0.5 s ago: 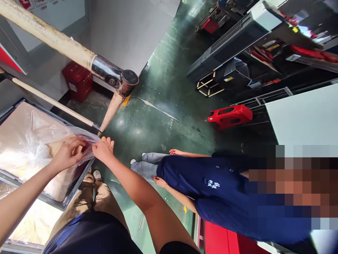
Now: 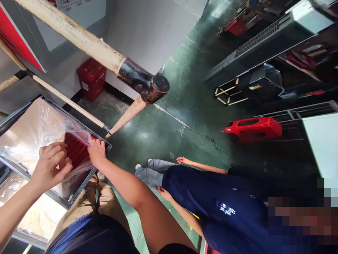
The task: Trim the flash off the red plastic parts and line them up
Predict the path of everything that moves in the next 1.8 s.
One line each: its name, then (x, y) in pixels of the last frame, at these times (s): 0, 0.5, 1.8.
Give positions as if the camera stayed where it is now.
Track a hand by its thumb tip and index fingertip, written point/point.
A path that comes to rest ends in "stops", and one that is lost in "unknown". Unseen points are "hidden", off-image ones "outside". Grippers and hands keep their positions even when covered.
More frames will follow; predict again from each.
clear plastic liner bag: (53, 145) (46, 146) (44, 146)
left hand: (70, 158)/(65, 163) (62, 156)/(58, 162) (64, 156)/(61, 161)
right hand: (88, 152)/(91, 150) (85, 155)/(88, 152) (101, 157)/(97, 156)

